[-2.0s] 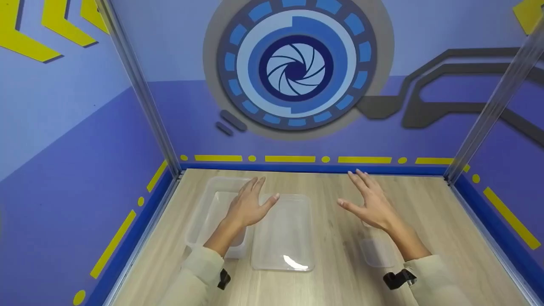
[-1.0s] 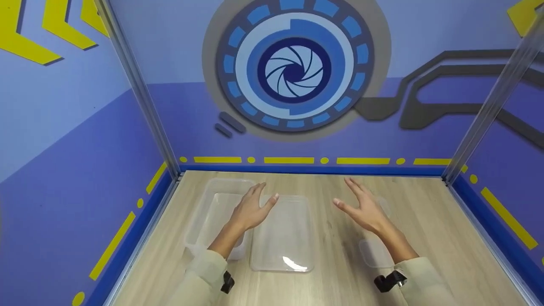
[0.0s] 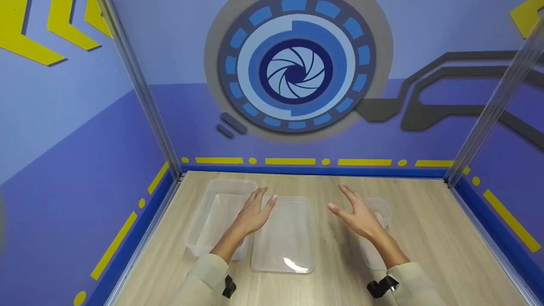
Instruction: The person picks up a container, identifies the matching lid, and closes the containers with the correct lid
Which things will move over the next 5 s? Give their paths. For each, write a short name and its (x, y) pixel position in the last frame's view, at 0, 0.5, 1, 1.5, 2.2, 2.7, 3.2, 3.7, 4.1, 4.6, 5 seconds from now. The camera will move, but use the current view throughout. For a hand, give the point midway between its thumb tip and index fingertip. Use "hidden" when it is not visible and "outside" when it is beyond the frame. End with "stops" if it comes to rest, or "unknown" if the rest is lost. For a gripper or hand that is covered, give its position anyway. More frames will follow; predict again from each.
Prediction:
left hand: (274, 194) (272, 194) (273, 198) (273, 200) (273, 209) (276, 217) (273, 220) stops
right hand: (338, 197) (338, 199) (337, 202) (334, 203) (328, 208) (324, 212) (319, 219) (319, 224) (316, 227) (315, 231) (315, 232)

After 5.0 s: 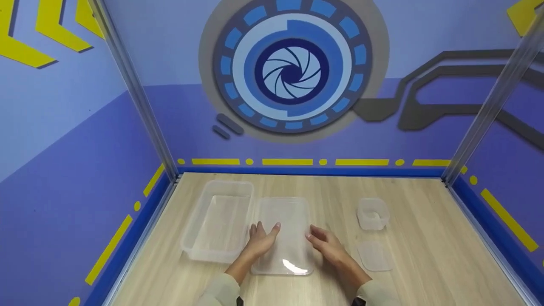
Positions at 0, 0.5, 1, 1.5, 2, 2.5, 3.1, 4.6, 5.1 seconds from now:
large clear rectangular plastic lid: (282, 235) (282, 235) (282, 235) (282, 235) (282, 235) (282, 235) (283, 234) (295, 226) (297, 227)
right hand: (313, 233) (312, 233) (312, 232) (312, 232) (313, 232) (312, 232) (314, 232) (326, 220) (329, 219)

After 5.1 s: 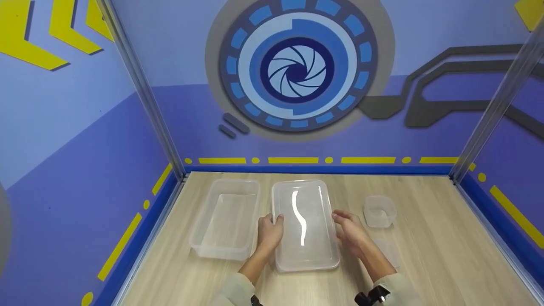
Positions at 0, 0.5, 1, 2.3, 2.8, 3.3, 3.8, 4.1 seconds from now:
large clear rectangular plastic lid: (303, 224) (306, 223) (308, 221) (307, 215) (307, 212) (310, 211) stops
left hand: (284, 219) (286, 220) (282, 213) (281, 210) (282, 208) stops
right hand: (336, 217) (339, 215) (342, 215) (342, 210) (343, 210) (345, 210) stops

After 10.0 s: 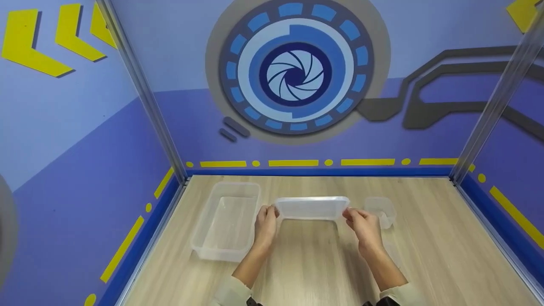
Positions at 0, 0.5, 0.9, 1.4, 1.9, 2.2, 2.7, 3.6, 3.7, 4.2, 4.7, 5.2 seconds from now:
large clear rectangular plastic lid: (312, 208) (314, 211) (314, 212) (313, 214) (314, 220) (313, 224) (314, 228) (314, 233) (313, 232) (305, 228) (300, 226) (298, 226)
left hand: (278, 212) (280, 212) (280, 213) (281, 215) (283, 219) (283, 220) (284, 222) (285, 229) (283, 229) (276, 224) (270, 223) (268, 223)
right hand: (350, 213) (351, 216) (351, 216) (350, 216) (350, 222) (347, 226) (348, 229) (349, 228) (348, 226) (341, 225) (334, 222) (333, 221)

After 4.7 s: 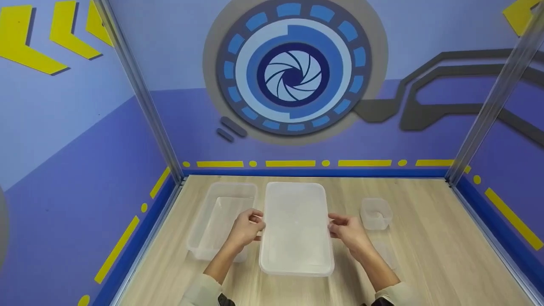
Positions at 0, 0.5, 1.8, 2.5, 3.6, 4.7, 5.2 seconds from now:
large clear rectangular plastic lid: (297, 227) (295, 226) (282, 214) (267, 214) (249, 209) (230, 206) (224, 209)
left hand: (267, 223) (265, 223) (253, 210) (241, 208) (222, 208) (203, 209) (198, 211)
right hand: (331, 223) (330, 222) (317, 211) (303, 211) (284, 207) (262, 209) (255, 212)

